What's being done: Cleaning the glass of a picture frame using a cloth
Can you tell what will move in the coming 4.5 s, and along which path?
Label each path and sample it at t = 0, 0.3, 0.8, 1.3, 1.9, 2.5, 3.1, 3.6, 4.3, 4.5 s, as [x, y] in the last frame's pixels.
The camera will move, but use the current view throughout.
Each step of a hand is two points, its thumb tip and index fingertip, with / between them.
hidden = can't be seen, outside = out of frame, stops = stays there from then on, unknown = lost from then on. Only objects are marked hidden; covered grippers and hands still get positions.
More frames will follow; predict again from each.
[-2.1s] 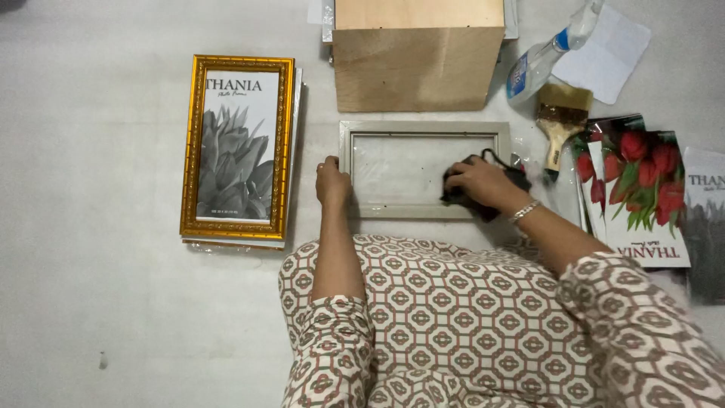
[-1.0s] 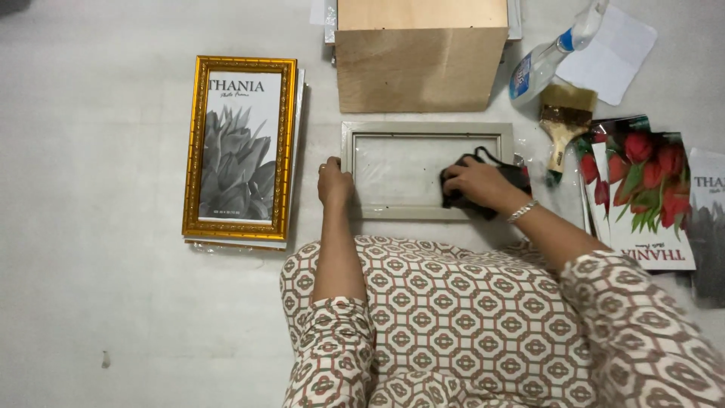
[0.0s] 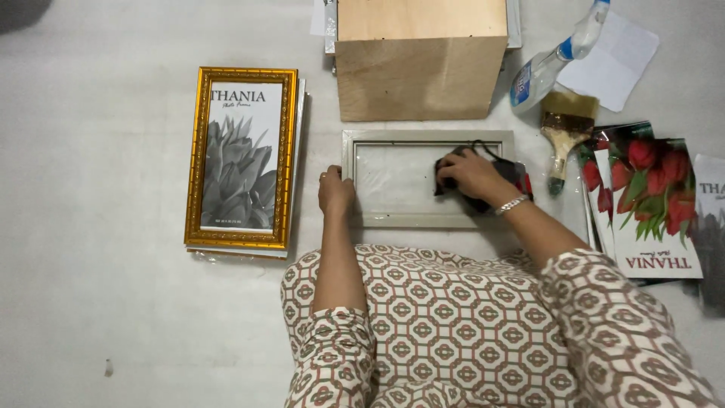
black cloth with straps: [480, 179] [393, 186] [517, 175] [392, 180] [469, 184] [456, 203] [399, 202] [459, 196] [381, 186] [388, 183]
right hand: [461, 179]/[445, 181] [376, 184]/[358, 182] [500, 173]/[483, 173] [373, 179]/[357, 171] [456, 174]/[442, 158] [440, 189]/[428, 173] [391, 189]/[386, 171] [449, 181]/[449, 163] [366, 170]/[361, 149] [374, 164]/[368, 147]

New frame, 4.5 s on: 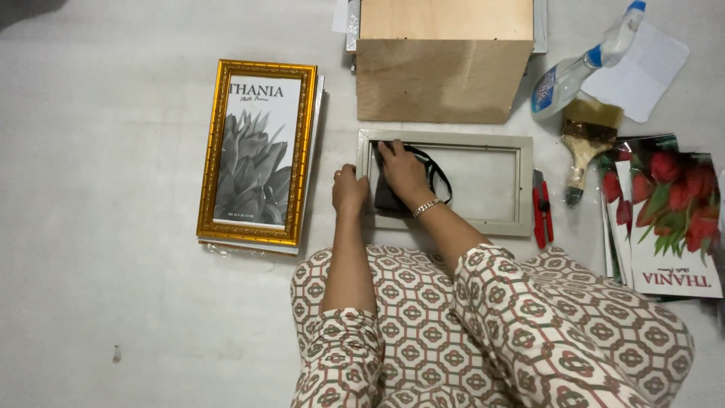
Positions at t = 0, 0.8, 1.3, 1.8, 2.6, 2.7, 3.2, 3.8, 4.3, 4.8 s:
black cloth with straps: [400, 181] [440, 187] [402, 191] [501, 190] [498, 195] [510, 195] [447, 192] [430, 198] [503, 192] [445, 177]
right hand: [387, 162]/[381, 145] [436, 170]/[437, 156] [389, 184]/[374, 171] [502, 165]/[505, 157] [486, 187]/[470, 171] [498, 185]/[479, 171] [425, 181]/[410, 175] [409, 192]/[397, 190] [477, 187]/[463, 194] [420, 179]/[411, 186]

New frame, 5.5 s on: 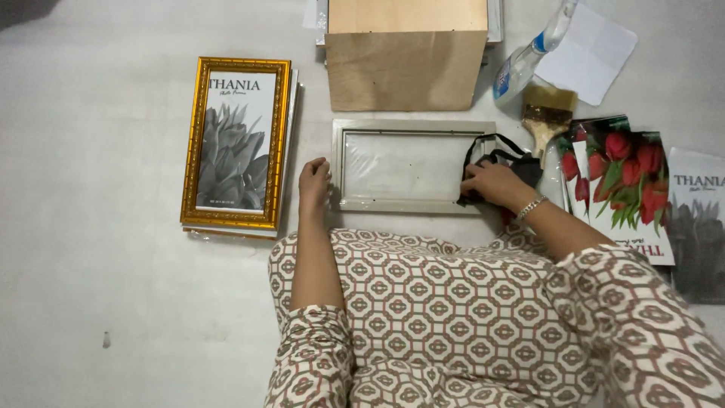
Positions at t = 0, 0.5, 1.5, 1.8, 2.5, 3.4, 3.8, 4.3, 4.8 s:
black cloth with straps: [501, 178] [473, 172] [432, 184] [385, 185] [422, 168] [397, 176] [409, 174] [438, 186] [480, 179]
right hand: [479, 183]/[464, 190] [444, 185]/[443, 185] [405, 184]/[396, 187] [362, 181]/[353, 187] [398, 169]/[386, 171] [378, 169]/[377, 147] [390, 172]/[394, 145] [416, 181]/[439, 155] [475, 163]/[487, 143]

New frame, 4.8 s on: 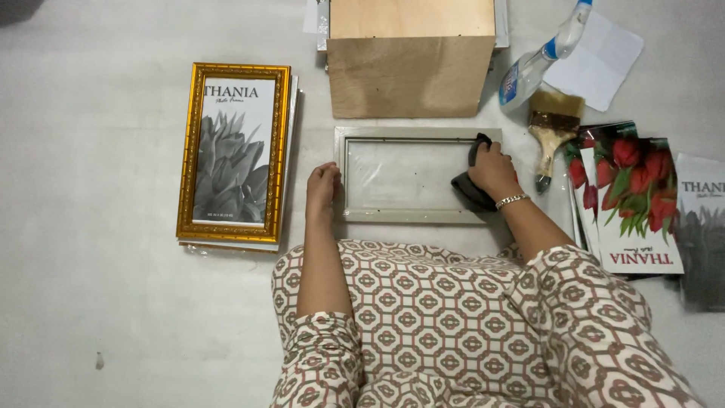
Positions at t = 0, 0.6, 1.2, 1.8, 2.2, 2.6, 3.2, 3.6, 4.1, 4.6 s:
black cloth with straps: [480, 181] [478, 187] [467, 182] [443, 171] [442, 205] [472, 177] [395, 180] [394, 191] [394, 167] [399, 173]
left hand: [335, 168]/[333, 165] [336, 168]/[336, 165] [337, 168]/[336, 165] [340, 169]/[339, 165] [340, 168]/[339, 164] [340, 167]/[339, 163] [340, 167]/[339, 164] [338, 166]/[338, 164] [340, 171]/[334, 168] [343, 180]/[335, 171]
right hand: [475, 166]/[486, 145] [478, 172]/[475, 157] [459, 175]/[436, 167] [428, 167]/[406, 162] [429, 205]/[413, 200] [455, 176]/[440, 170] [379, 182]/[361, 180] [380, 197]/[359, 200] [383, 158]/[363, 148] [377, 171]/[363, 172]

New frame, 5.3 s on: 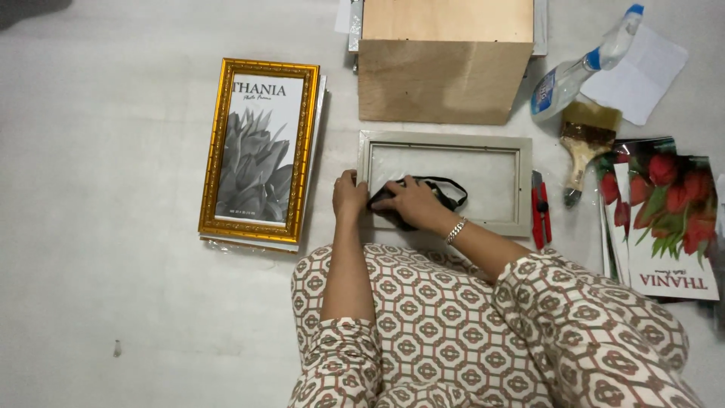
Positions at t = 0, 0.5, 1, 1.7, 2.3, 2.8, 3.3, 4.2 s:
black cloth with straps: [412, 202] [411, 184] [429, 163] [428, 164] [439, 190] [440, 204] [465, 167] [471, 201]
right hand: [397, 206]/[380, 205] [392, 181]/[375, 183] [411, 153]/[390, 151] [411, 157]/[390, 154] [424, 189]/[408, 194] [425, 209]/[406, 212] [455, 161]/[431, 156] [459, 200]/[444, 205]

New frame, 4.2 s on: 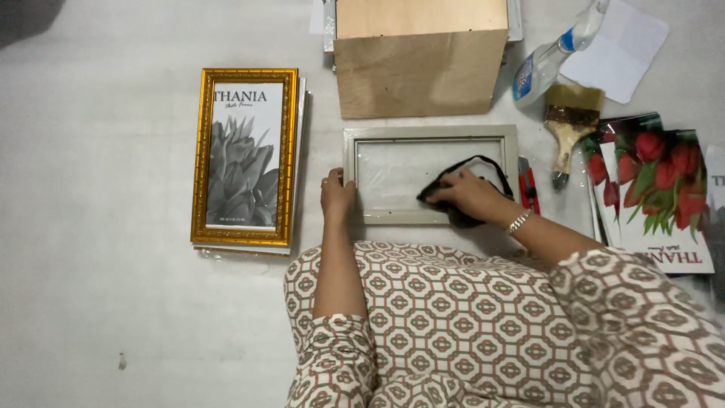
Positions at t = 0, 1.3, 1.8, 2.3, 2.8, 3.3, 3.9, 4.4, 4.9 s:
black cloth with straps: [461, 196] [486, 188] [487, 177] [485, 206] [481, 206] [475, 186] [484, 229] [472, 194] [469, 210]
right hand: [450, 195]/[435, 201] [482, 171]/[466, 159] [482, 150]/[483, 142] [484, 184]/[491, 175] [494, 180]/[495, 163] [481, 160]/[504, 145] [489, 206]/[497, 200] [474, 167]/[478, 156] [455, 224]/[440, 195]

